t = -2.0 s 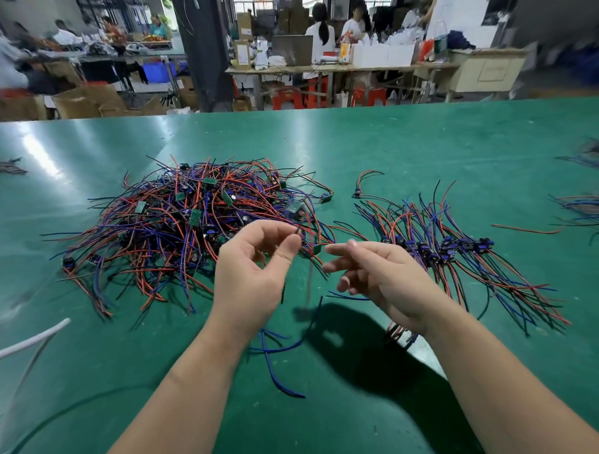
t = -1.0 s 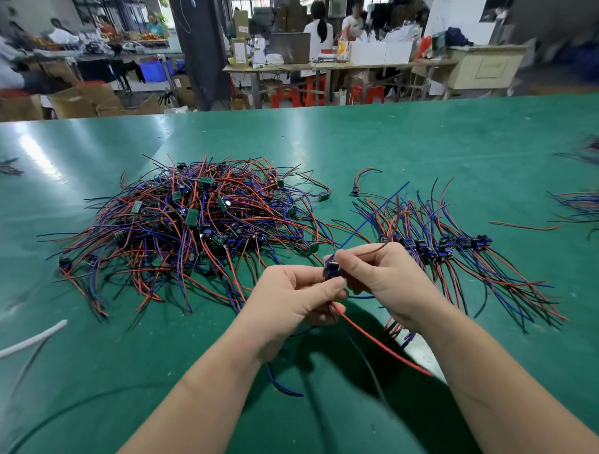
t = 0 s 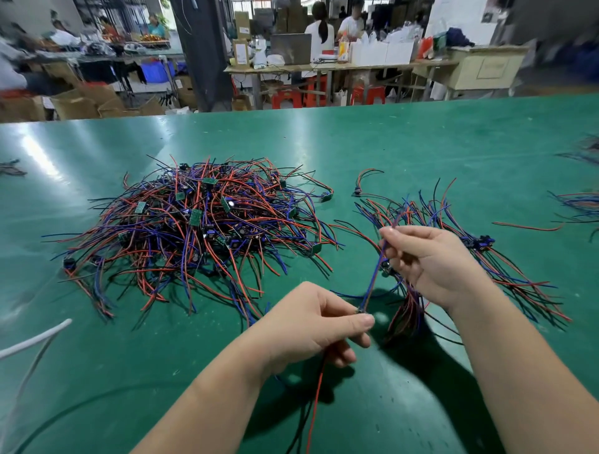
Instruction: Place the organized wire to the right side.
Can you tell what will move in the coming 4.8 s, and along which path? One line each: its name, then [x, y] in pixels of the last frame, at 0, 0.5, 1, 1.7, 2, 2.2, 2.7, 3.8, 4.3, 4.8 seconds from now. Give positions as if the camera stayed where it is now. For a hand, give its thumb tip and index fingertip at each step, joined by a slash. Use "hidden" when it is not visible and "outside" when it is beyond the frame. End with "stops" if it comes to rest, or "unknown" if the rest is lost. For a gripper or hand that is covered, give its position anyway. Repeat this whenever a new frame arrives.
small circuit module with red, black and blue wires: [361, 313] [358, 319] [332, 246] [346, 273] [342, 274] [342, 276] [352, 307] [369, 233] [389, 258] [393, 265]
left hand: [371, 319]/[371, 334] [373, 326]/[357, 339] [323, 250]/[315, 250] [321, 280]/[349, 268] [318, 266]/[338, 269] [356, 283]/[342, 281] [357, 296]/[357, 307] [312, 256]/[318, 247] [271, 266]/[290, 260] [282, 292]/[268, 273]
right hand: [379, 234]/[380, 236] [405, 222]/[402, 232] [344, 284]/[341, 271] [347, 257]/[352, 258] [342, 259]/[354, 259] [340, 263]/[355, 263] [379, 234]/[380, 233] [367, 242]/[367, 228] [371, 259]/[367, 252] [317, 299]/[311, 292]

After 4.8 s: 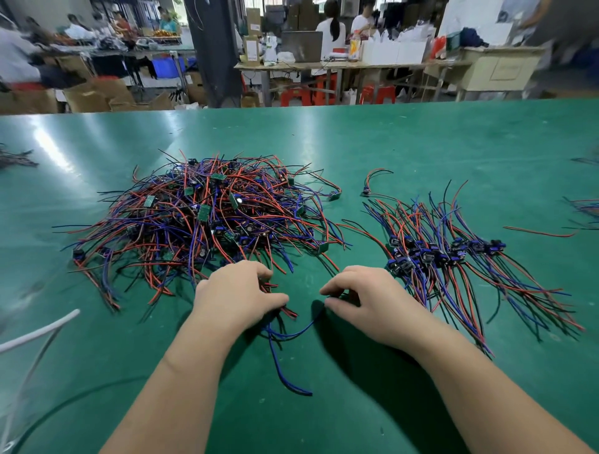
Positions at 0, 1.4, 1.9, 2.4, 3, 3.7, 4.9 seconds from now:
small circuit module with red, black and blue wires: hidden [280, 236] [361, 256] [357, 288] [372, 316] [383, 310] [355, 277]
left hand: [288, 291]/[274, 271] [286, 232]/[290, 224] [359, 286]/[339, 262] [357, 286]/[351, 282] [383, 315]/[373, 314] [385, 302]/[387, 298] [364, 285]/[358, 283]
right hand: [323, 298]/[317, 291] [336, 277]/[328, 279] [366, 239]/[345, 239] [339, 268]/[331, 279] [394, 238]/[383, 239] [421, 220]/[399, 224] [353, 254]/[343, 256]

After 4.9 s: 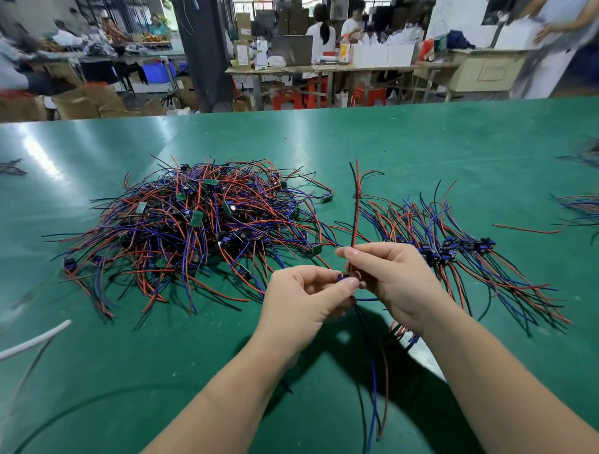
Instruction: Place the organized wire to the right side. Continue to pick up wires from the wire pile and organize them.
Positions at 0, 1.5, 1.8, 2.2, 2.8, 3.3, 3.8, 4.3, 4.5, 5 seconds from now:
small circuit module with red, black and blue wires: [348, 278] [442, 241] [429, 250] hidden hidden hidden hidden hidden hidden hidden
small circuit module with red, black and blue wires: hidden hidden hidden [236, 208] [247, 217] [295, 210] [358, 249] [360, 291] [362, 315] [363, 309]
left hand: [358, 286]/[351, 284] [265, 246]/[265, 232] [261, 271]/[248, 260] [275, 242]/[258, 224] [259, 244]/[240, 228] [280, 251]/[293, 233] [345, 286]/[358, 284] [363, 298]/[361, 306] [366, 321]/[359, 323] [366, 300]/[374, 290]
right hand: [346, 255]/[336, 258] [433, 245]/[441, 237] [420, 253]/[424, 259] [389, 250]/[383, 252] [381, 254]/[374, 257] [348, 256]/[341, 256] [359, 240]/[350, 238] [351, 268]/[341, 271] [384, 233]/[384, 236] [409, 223]/[389, 235]

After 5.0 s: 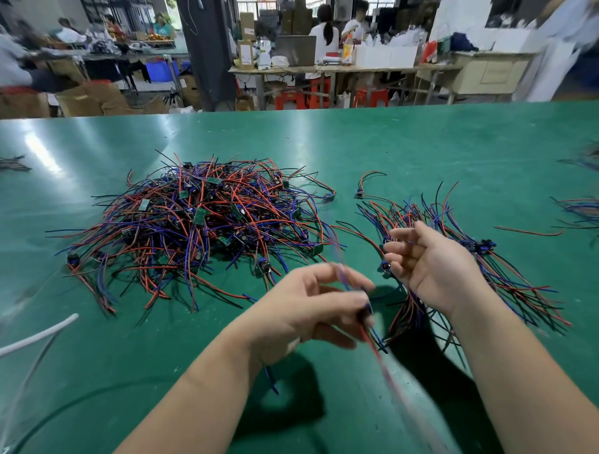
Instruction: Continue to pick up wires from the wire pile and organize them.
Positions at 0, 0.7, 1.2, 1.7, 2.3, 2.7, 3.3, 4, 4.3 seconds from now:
small circuit module with red, black and blue wires: [363, 307] [354, 273] [363, 345] [320, 280] [382, 243] [447, 257] hidden hidden hidden
small circuit module with red, black and blue wires: hidden hidden hidden hidden hidden hidden [337, 260] [361, 319] [358, 348]
left hand: [366, 299]/[375, 289] [345, 272]/[351, 271] [375, 335]/[363, 339] [331, 265]/[325, 278] [294, 258]/[299, 252] [285, 268]/[276, 250] [343, 278]/[336, 252] [365, 310]/[361, 319] [365, 333]/[361, 332]
right hand: [409, 224]/[390, 235] [359, 251]/[352, 254] [394, 228]/[380, 237] [436, 223]/[432, 216] [380, 248]/[369, 234] [450, 267]/[446, 263] [338, 258]/[330, 268] [374, 238]/[368, 246] [403, 218]/[387, 230]

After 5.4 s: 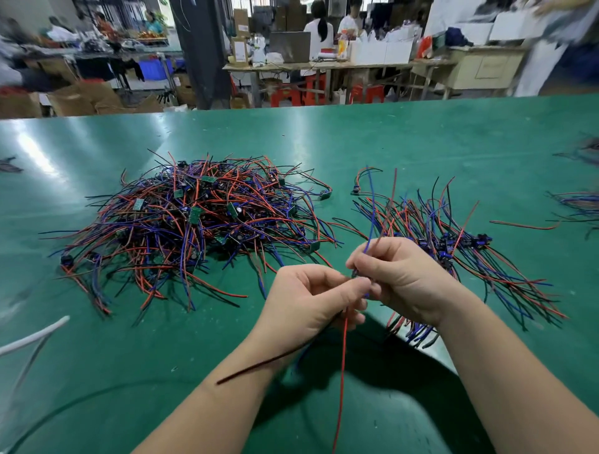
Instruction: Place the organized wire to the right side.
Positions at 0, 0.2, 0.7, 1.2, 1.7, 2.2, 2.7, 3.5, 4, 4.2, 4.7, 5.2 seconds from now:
small circuit module with red, black and blue wires: [358, 279] [362, 301] [343, 290] [397, 227] [427, 245] hidden hidden hidden hidden hidden hidden hidden
small circuit module with red, black and blue wires: hidden hidden hidden hidden hidden hidden hidden [310, 252] [317, 263] [321, 266] [286, 270] [307, 293]
left hand: [376, 285]/[370, 299] [372, 304]/[364, 318] [357, 280]/[353, 296] [299, 263]/[309, 246] [297, 278]/[288, 260] [278, 266]/[272, 246] [247, 233]/[261, 227] [337, 299]/[352, 307] [311, 249]/[299, 305] [290, 232]/[310, 279] [290, 227]/[318, 234] [316, 250]/[310, 221]
right hand: [351, 263]/[347, 270] [369, 233]/[366, 247] [387, 216]/[387, 224] [392, 229]/[389, 221] [414, 243]/[420, 234] [377, 247]/[371, 243] [354, 256]/[346, 254] [329, 274]/[318, 260] [372, 225]/[353, 225] [420, 202]/[404, 193] [422, 194]/[393, 212] [314, 283]/[316, 285]

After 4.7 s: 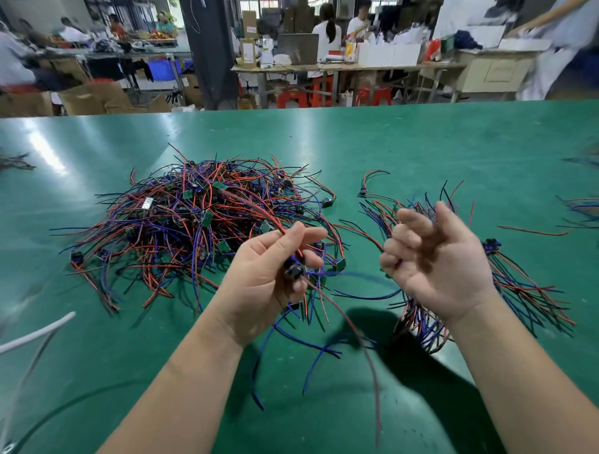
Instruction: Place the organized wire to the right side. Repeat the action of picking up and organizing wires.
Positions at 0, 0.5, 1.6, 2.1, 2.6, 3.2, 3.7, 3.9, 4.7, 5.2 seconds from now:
small circuit module with red, black and blue wires: [295, 271] [315, 295] [367, 310] [345, 250] [368, 264] [356, 297] [354, 308] [339, 280] [463, 256] [455, 249]
left hand: [299, 229]/[327, 237] [326, 252]/[317, 223] [377, 325]/[363, 315] [343, 247]/[338, 241] [371, 284]/[360, 264] [365, 294]/[358, 304] [371, 301]/[359, 309] [348, 269]/[340, 277] [273, 220]/[292, 219] [278, 260]/[273, 244]
right hand: [431, 198]/[402, 215] [322, 286]/[323, 287] [392, 224]/[395, 221] [344, 283]/[340, 260] [387, 244]/[358, 239] [341, 274]/[350, 283] [414, 215]/[398, 225] [352, 248]/[358, 243] [463, 256]/[463, 254] [458, 252]/[457, 261]

